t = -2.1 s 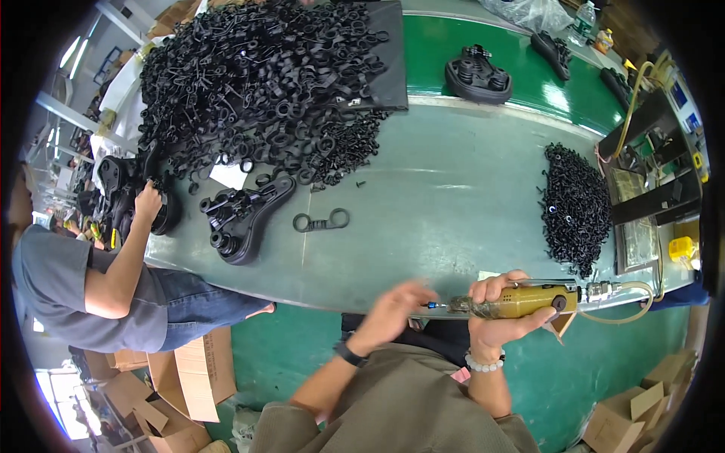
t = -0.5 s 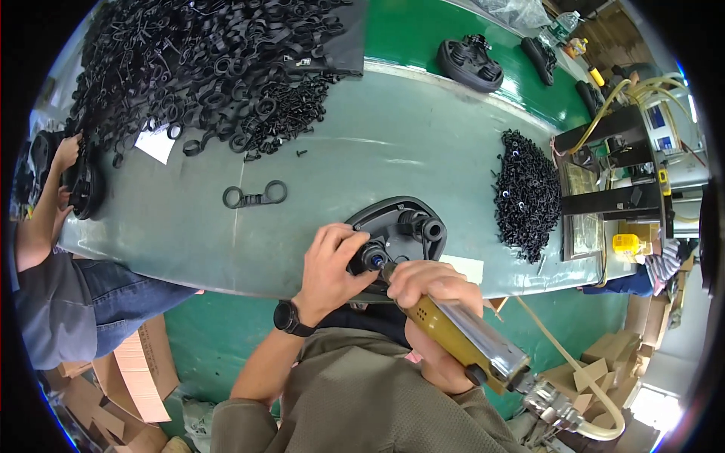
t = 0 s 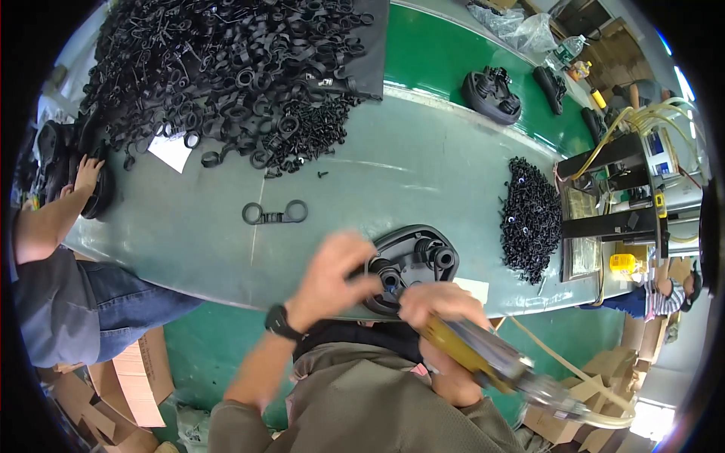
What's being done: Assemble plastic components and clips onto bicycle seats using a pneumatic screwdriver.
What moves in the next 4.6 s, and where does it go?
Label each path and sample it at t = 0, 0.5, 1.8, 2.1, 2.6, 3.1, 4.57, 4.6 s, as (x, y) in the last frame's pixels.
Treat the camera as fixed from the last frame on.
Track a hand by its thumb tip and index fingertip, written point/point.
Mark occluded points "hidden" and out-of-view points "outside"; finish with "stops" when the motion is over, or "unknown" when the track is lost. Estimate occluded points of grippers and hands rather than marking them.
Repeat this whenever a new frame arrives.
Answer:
yellow pneumatic screwdriver: (467, 345) (530, 362) (535, 311) (508, 271) (560, 307) (530, 301) (530, 328) (528, 328)
black bicycle seat: (410, 266) (418, 272) (428, 282) (430, 280) (459, 239) (547, 69) stops
left hand: (373, 278)/(370, 249) (384, 243)/(391, 237) (423, 271)/(431, 246) (418, 271)/(438, 244) (429, 220)/(432, 194) (292, 175)/(285, 163) (380, 277)/(391, 278) (382, 278)/(393, 279)
right hand: (446, 377)/(444, 307) (545, 415)/(548, 335) (527, 372)/(519, 270) (495, 294)/(481, 235) (571, 359)/(558, 272) (549, 330)/(521, 272) (546, 368)/(530, 297) (545, 368)/(529, 298)

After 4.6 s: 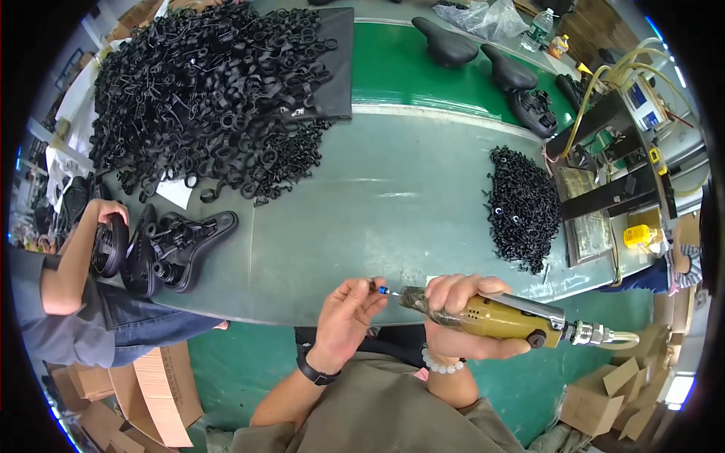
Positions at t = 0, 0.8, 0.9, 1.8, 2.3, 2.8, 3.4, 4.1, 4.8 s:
yellow pneumatic screwdriver: (496, 317) (482, 305) (493, 307) (494, 364) (427, 327) (411, 324) (402, 301) (493, 337) (503, 352)
black bicycle seat: (190, 246) (190, 246) (190, 246) (391, 274) (392, 264) (395, 266) (398, 263) (400, 279) (400, 279)
left hand: (357, 283)/(368, 283) (338, 292)/(345, 282) (243, 271)/(216, 258) (368, 316)/(371, 297) (373, 283)/(364, 255) (381, 288)/(370, 261) (380, 282)/(368, 257) (322, 238)/(317, 238) (379, 321)/(390, 318)
right hand: (526, 360)/(489, 285) (532, 334)/(488, 269) (536, 334)/(496, 271) (508, 421)/(495, 322) (430, 378)/(411, 286) (397, 362)/(384, 286) (387, 333)/(377, 267) (525, 376)/(485, 295) (539, 390)/(502, 324)

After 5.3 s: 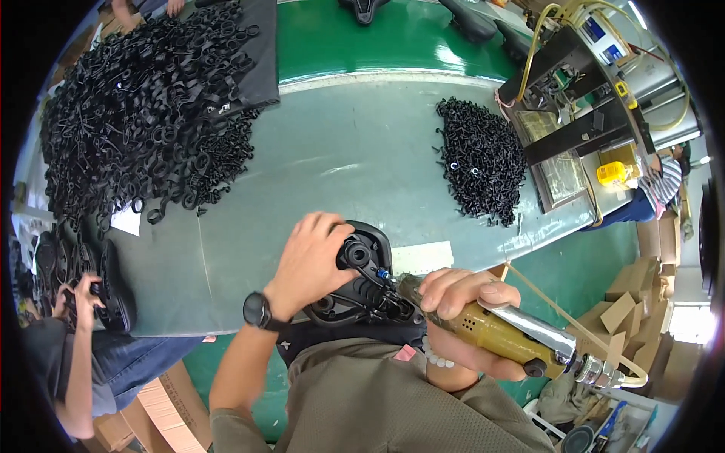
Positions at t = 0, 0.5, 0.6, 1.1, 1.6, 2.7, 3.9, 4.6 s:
yellow pneumatic screwdriver: (498, 332) (470, 320) (460, 310) (431, 289) (415, 281) (511, 271) (409, 244) (409, 218)
black bicycle seat: (353, 277) (352, 280) (352, 280) (350, 278) (346, 272) (333, 166) (363, 46) (363, 46)
left hand: (351, 269)/(348, 231) (353, 265)/(351, 237) (355, 264)/(352, 236) (355, 267)/(355, 238) (361, 265)/(356, 239) (320, 211)/(288, 194) (263, 266)/(258, 269) (257, 290)/(255, 292)
right hand: (522, 388)/(493, 291) (478, 378)/(454, 277) (467, 370)/(440, 268) (432, 339)/(415, 243) (422, 338)/(400, 238) (537, 286)/(506, 244) (416, 235)/(409, 232) (368, 267)/(371, 267)

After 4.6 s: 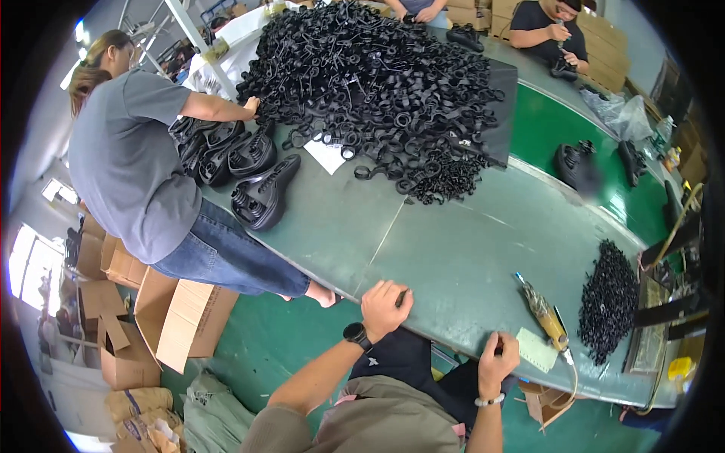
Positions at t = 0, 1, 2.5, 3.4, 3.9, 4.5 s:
left hand: (408, 290)/(405, 290) (427, 311)/(424, 308) (205, 449)/(209, 449) (125, 389)/(127, 390) (112, 352)/(115, 354) (103, 331)/(105, 333)
right hand: (497, 334)/(499, 335) (483, 341)/(490, 340) (146, 354)/(152, 352) (135, 337)/(141, 338) (125, 318)/(129, 320) (107, 281)/(110, 280)

